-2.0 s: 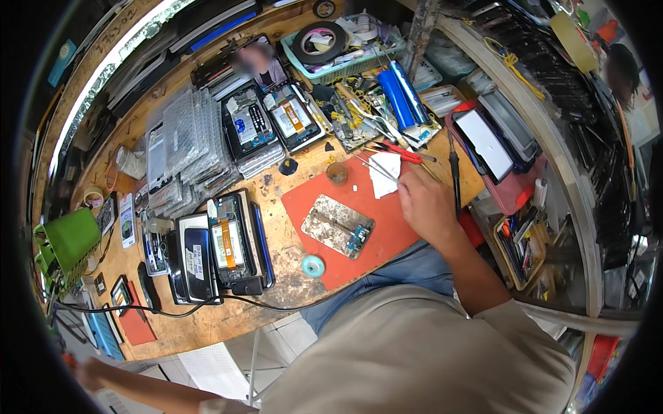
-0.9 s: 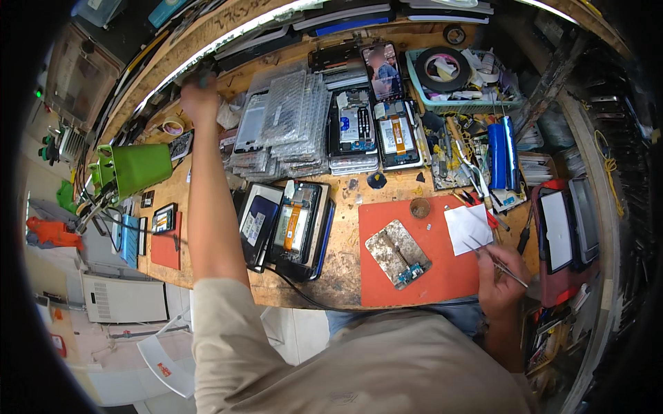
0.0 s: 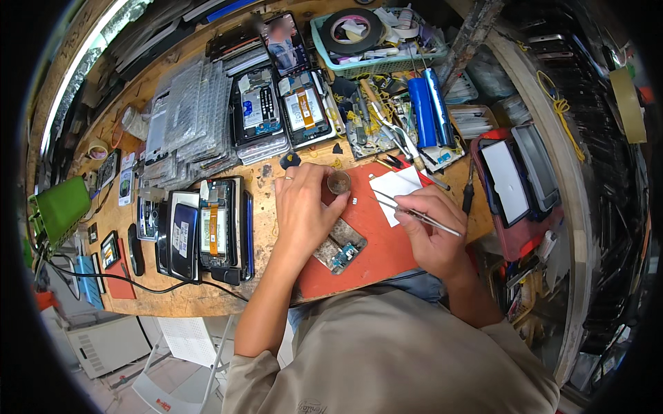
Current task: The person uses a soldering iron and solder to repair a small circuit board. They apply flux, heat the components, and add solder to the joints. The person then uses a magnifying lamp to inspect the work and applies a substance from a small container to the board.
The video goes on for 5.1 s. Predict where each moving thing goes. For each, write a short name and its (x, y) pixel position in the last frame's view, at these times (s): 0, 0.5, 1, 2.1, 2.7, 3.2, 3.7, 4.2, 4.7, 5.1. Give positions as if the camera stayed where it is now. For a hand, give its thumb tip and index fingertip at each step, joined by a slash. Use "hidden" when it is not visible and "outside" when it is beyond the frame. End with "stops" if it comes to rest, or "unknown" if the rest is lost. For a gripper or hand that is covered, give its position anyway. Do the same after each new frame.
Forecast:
small brown flux jar: (338, 183) (353, 234) (348, 238) (344, 236) (301, 209) (280, 272) (289, 272) (293, 276) stops
metal tweezers: (418, 214) (409, 270) (386, 260) (396, 263) (388, 275) (372, 268) (369, 271) (390, 279) (388, 221) (381, 214)
left hand: (342, 201)/(327, 175) (347, 240)/(345, 208) (349, 243)/(344, 212) (344, 244)/(337, 213) (308, 217)/(293, 197) (292, 276)/(266, 263) (300, 278)/(273, 264) (307, 281)/(279, 267) stops
right hand: (396, 214)/(398, 201) (384, 259)/(389, 245) (368, 249)/(367, 238) (371, 253)/(371, 243) (383, 269)/(377, 267) (373, 278)/(371, 273) (374, 282)/(370, 274) (380, 281)/(377, 265) (373, 219)/(373, 230) (365, 214)/(368, 227)

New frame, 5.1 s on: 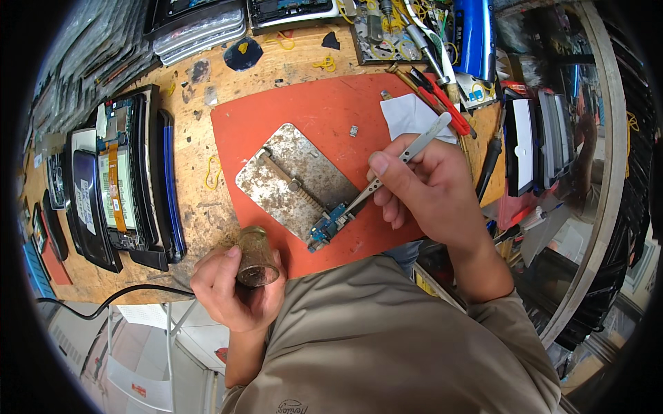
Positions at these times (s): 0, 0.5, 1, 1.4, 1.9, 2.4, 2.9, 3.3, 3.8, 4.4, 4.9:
small brown flux jar: (256, 259) (255, 256) (257, 251) (250, 245) (247, 243) (274, 257) (283, 267) (275, 254) (236, 243) (230, 242) (228, 241)
metal tweezers: (399, 162) (405, 159) (400, 248) (366, 249) (357, 244) (383, 309) (352, 298) (389, 293) (363, 241) (363, 243) (383, 253)
left hand: (273, 254)/(233, 246) (271, 252)/(233, 242) (269, 246)/(234, 236) (267, 240)/(231, 229) (264, 242)/(230, 226) (282, 259)/(255, 240) (289, 266)/(268, 248) (278, 258)/(257, 237) (246, 248)/(218, 226) (241, 246)/(214, 225) (240, 245)/(212, 224)
right hand: (373, 158)/(372, 177) (375, 153)/(375, 173) (376, 237)/(382, 226) (369, 262)/(367, 256) (367, 257)/(368, 256) (345, 303)/(350, 301) (319, 295)/(317, 291) (357, 290)/(357, 288) (370, 258)/(367, 250) (372, 261)/(368, 253) (373, 245)/(377, 245)

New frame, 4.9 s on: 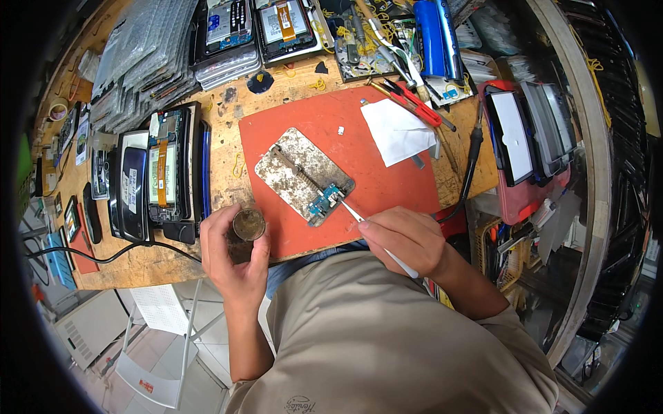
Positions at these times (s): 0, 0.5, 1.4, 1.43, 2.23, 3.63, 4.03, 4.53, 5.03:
small brown flux jar: (248, 225) (251, 226) (255, 228) (255, 228) (287, 214) (255, 185) (65, 61) hidden hidden
metal tweezers: (375, 234) (390, 223) (391, 233) (392, 233) (362, 232) (378, 260) (451, 194) (436, 186) (392, 136)
left hand: (257, 232)/(236, 207) (261, 235)/(238, 208) (264, 235)/(243, 210) (264, 235)/(243, 210) (290, 225)/(273, 195) (270, 201)/(251, 161) (83, 38)/(64, 59) unknown
right hand: (368, 229)/(367, 223) (368, 217)/(369, 206) (373, 228)/(372, 216) (373, 227)/(374, 216) (342, 231)/(333, 218) (369, 243)/(349, 238) (431, 191)/(442, 183) (425, 192)/(437, 187) (402, 164)/(385, 145)

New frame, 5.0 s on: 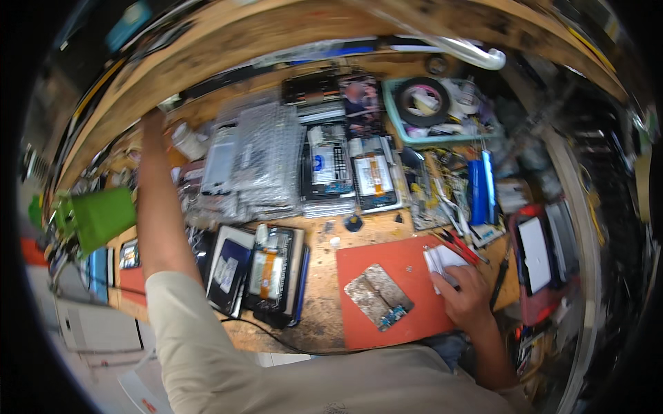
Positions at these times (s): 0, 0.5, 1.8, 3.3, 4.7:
solder wire spool with white and blue label: hidden hidden (366, 331) (352, 352) (352, 352)
black-handled soldering iron: (502, 270) (502, 270) (502, 270) (488, 306) (440, 338)
left hand: (159, 98)/(149, 94) (134, 102)/(127, 97) (364, 320)/(377, 312) (372, 342)/(369, 339) (372, 341)/(370, 339)
right hand: (446, 287)/(436, 275) (454, 295)/(451, 279) (396, 333)/(396, 328) (480, 330)/(489, 306) (438, 347)/(432, 338)

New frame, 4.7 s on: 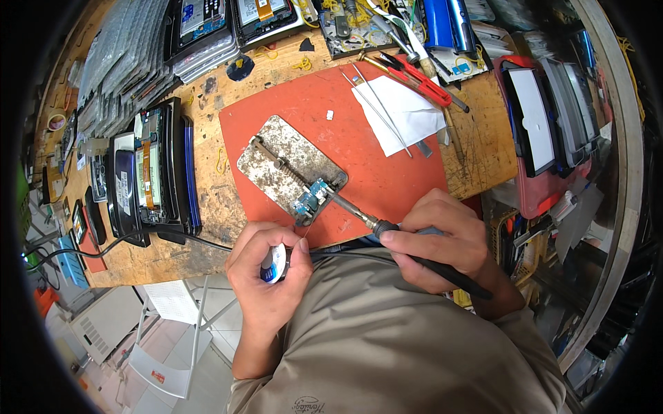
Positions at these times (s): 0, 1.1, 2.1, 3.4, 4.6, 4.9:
black-handled soldering iron: (399, 237) (402, 236) (400, 232) (402, 247) (380, 259) (380, 260)
right hand: (401, 250)/(385, 237) (401, 246)/(384, 235) (399, 246)/(381, 234) (403, 257)/(384, 247) (388, 263)/(367, 260) (388, 264)/(368, 262)

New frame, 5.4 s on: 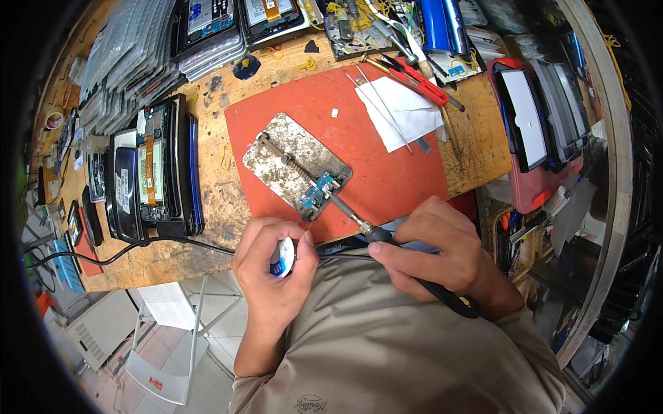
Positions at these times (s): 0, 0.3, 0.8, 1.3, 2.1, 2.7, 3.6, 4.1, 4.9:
solder wire spool with white and blue label: (282, 257) (283, 256) (284, 254) (284, 254) (234, 254) (240, 250) stops
black-handled soldering iron: (391, 246) (391, 246) (387, 245) (387, 245) (388, 246) (360, 260) (358, 267) (354, 260) (399, 238)
left hand: (304, 236)/(299, 234) (305, 234)/(300, 233) (306, 233)/(300, 232) (305, 232)/(300, 231) (250, 226)/(248, 226) (255, 224)/(253, 224) stops
right hand: (393, 259)/(375, 250) (393, 259)/(376, 247) (389, 256)/(372, 248) (389, 257)/(373, 247) (391, 260)/(374, 250) (365, 284)/(355, 265) (362, 290)/(354, 272) (359, 286)/(352, 265) (401, 249)/(383, 241)

